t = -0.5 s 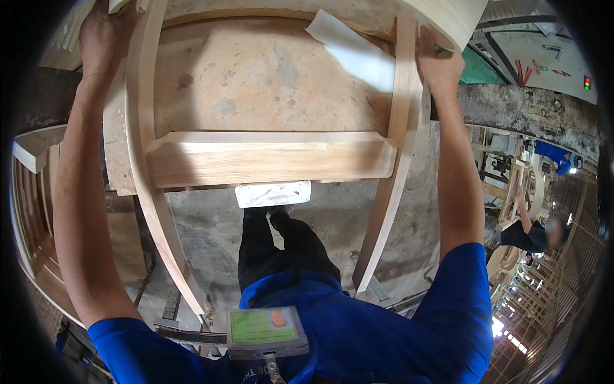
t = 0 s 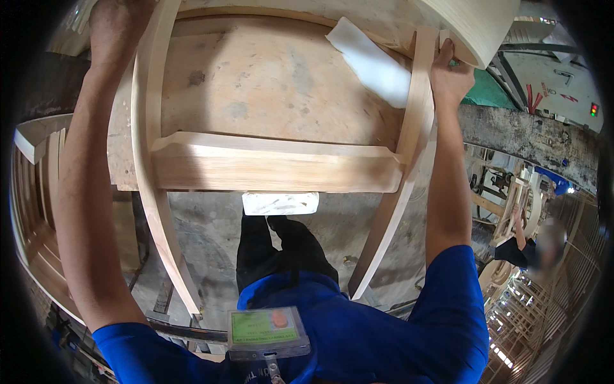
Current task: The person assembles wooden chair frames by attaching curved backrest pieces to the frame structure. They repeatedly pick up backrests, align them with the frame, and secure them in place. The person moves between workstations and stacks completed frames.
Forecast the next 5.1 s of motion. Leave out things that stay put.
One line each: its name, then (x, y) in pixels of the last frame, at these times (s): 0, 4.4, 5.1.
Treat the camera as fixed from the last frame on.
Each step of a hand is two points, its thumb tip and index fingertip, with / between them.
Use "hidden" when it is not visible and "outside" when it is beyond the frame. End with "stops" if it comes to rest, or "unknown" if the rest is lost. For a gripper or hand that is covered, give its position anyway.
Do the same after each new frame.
wooden chair frame with curved backrest: (276, 161) (281, 167) (282, 137)

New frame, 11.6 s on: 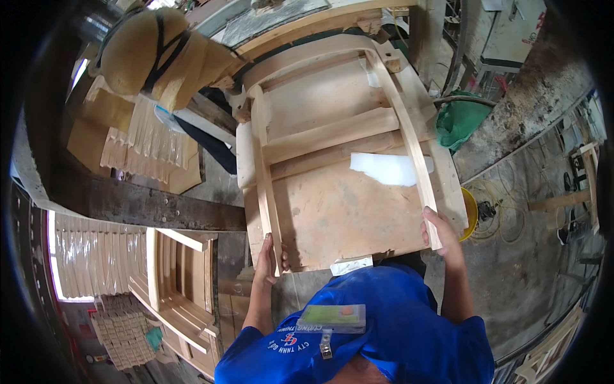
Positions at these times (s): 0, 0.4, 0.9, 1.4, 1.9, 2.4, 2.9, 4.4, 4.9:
wooden chair frame with curved backrest: (331, 135) (337, 133) (344, 133) (340, 131) (339, 133) (332, 134) (336, 150) (350, 198) (352, 198)
left hand: (267, 233)/(284, 246) (268, 232)/(285, 239) (270, 221)/(286, 231) (277, 213)/(292, 224) (283, 211)/(296, 221) (265, 235)/(281, 247) (262, 254)/(281, 268) (257, 183)/(248, 178) (289, 68)/(275, 85)
right hand: (427, 209)/(425, 216) (424, 211)/(418, 213) (421, 208)/(415, 212) (420, 207)/(412, 210) (423, 208)/(415, 216) (426, 211)/(422, 221) (434, 233)/(431, 239) (441, 274)/(451, 263) (368, 201)/(357, 201)

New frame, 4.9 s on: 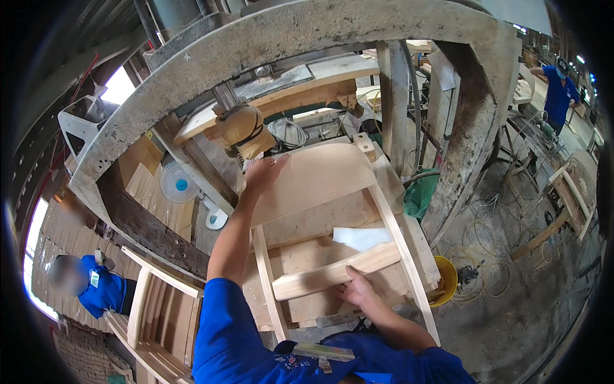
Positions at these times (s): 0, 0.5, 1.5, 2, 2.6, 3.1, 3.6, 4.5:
wooden chair frame with curved backrest: (331, 264) (326, 301) hidden hidden hidden hidden hidden hidden
left hand: (286, 159)/(274, 172) (262, 186)/(246, 202) unknown
right hand: (345, 268)/(337, 271) (340, 304)/(330, 305) outside/(480, 372) unknown

